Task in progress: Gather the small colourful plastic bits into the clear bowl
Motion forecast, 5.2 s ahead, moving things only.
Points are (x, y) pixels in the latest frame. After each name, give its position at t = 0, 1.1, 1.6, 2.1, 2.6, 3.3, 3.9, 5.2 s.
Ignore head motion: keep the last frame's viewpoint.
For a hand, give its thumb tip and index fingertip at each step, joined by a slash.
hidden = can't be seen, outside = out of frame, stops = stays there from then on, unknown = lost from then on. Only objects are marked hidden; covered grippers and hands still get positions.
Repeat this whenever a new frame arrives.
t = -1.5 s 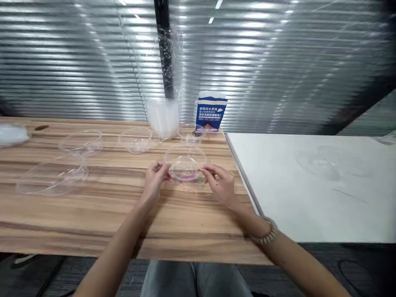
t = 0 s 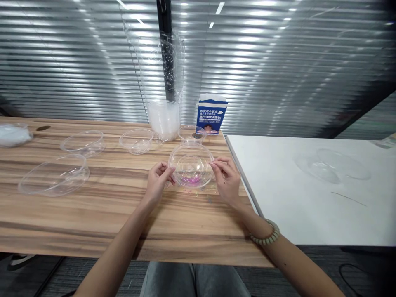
clear plastic bowl with pink bits: (192, 166) (197, 172) (195, 170) (162, 154) (162, 154) (174, 159) (163, 157) (161, 157)
left hand: (176, 168)/(169, 172) (177, 171)/(170, 175) (174, 169)/(169, 173) (148, 162)/(144, 169) (150, 163)/(145, 168) (158, 163)/(154, 170) (150, 163)/(146, 169) (148, 164)/(145, 170)
right hand: (214, 165)/(209, 165) (213, 165)/(210, 164) (212, 169)/(208, 169) (205, 178)/(202, 177) (190, 190)/(189, 193) (192, 156)/(189, 151) (183, 184)/(182, 185) (189, 185)/(189, 185)

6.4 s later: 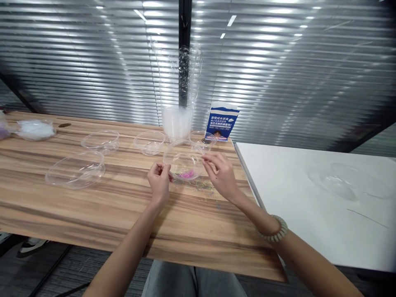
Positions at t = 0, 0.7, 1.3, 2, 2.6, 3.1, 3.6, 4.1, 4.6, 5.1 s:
clear plastic bowl with pink bits: (184, 163) (176, 160) (175, 160) (169, 157) (36, 131) (6, 175) (14, 164) stops
clear plastic bowl: (76, 169) (76, 169) (76, 169) (76, 169) (76, 169) (76, 169) (77, 173) (120, 175) (202, 171) (227, 157)
left hand: (169, 165)/(166, 171) (163, 164)/(159, 171) (162, 164)/(159, 171) (159, 163)/(156, 169) outside outside (70, 177)/(62, 175) (95, 181)/(96, 164) (186, 168)/(185, 158) (171, 158)/(170, 161)
right hand: (205, 163)/(199, 162) (198, 187)/(196, 188) (200, 180)/(199, 183) (229, 150)/(224, 148) (241, 162)/(237, 158) (237, 165)/(233, 161) (237, 165)/(233, 161) (240, 164)/(235, 161) (228, 170)/(219, 169) (238, 166)/(236, 159)

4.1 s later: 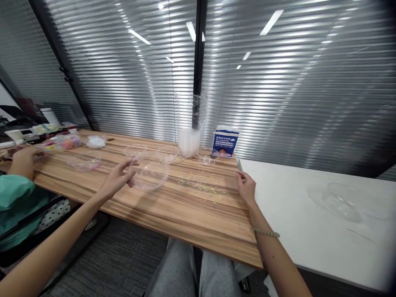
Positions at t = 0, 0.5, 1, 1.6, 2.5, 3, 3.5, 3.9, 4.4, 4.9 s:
clear plastic bowl: (149, 171) (205, 177) (228, 169) (236, 168) (237, 169) (235, 169) (234, 169) (229, 170) (235, 167) (215, 181)
left hand: (137, 171)/(138, 162) (192, 172)/(193, 166) (182, 166)/(182, 169) (180, 176)/(180, 177) (178, 179)/(177, 180) (180, 177)/(183, 179) (179, 179)/(181, 181) (181, 178)/(182, 179) (182, 172)/(183, 173) (208, 182)/(210, 183)
right hand: (238, 175)/(235, 173) (225, 178)/(220, 177) (235, 176)/(236, 171) (240, 174)/(244, 172) (242, 176)/(246, 173) (240, 176)/(244, 173) (240, 176)/(243, 172) (237, 175)/(241, 171) (242, 174)/(245, 171) (230, 179)/(227, 170)

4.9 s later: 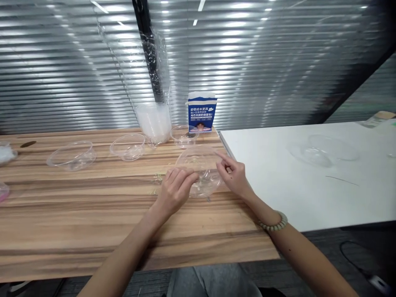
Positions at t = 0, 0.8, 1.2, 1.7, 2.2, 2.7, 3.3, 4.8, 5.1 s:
clear plastic bowl: (200, 171) (210, 154) (209, 154) (208, 156) (207, 156) (207, 157) (209, 157) (210, 153) (210, 153)
left hand: (192, 178)/(196, 178) (209, 200)/(212, 197) (206, 195)/(207, 196) (205, 194)/(206, 196) (203, 193)/(206, 198) (201, 187)/(205, 189) (187, 172)/(191, 168) (194, 182)/(196, 183) (193, 182)/(196, 183)
right hand: (219, 163)/(213, 152) (228, 154)/(224, 147) (227, 154)/(223, 148) (226, 155)/(222, 148) (225, 155)/(220, 148) (225, 156)/(221, 149) (225, 155)/(222, 151) stops

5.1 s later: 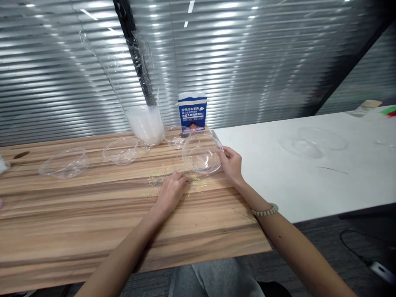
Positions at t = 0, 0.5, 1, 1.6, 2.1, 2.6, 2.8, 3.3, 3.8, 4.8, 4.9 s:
clear plastic bowl: (203, 153) (202, 153) (202, 154) (201, 155) (205, 150) (204, 152) (204, 153) (202, 161) (202, 157) (200, 160) (200, 161)
left hand: (187, 183)/(190, 183) (187, 181)/(190, 181) (190, 182)/(192, 183) (186, 169)/(190, 171) (190, 188)/(196, 186) (194, 185)/(194, 188) (195, 184)/(196, 188) (182, 161)/(187, 159) (147, 199)/(149, 200) (150, 180)/(154, 181) (150, 184)/(154, 184)

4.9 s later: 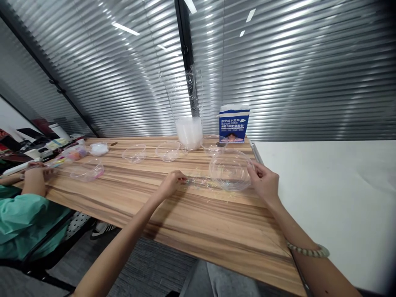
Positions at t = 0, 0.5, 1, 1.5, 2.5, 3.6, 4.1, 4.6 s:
left hand: (184, 180)/(187, 181) (185, 180)/(189, 182) (188, 182)/(191, 183) (188, 183)/(190, 185) (216, 169)/(216, 172) (189, 177)/(192, 180) (188, 179)/(190, 180) (220, 171)/(221, 173)

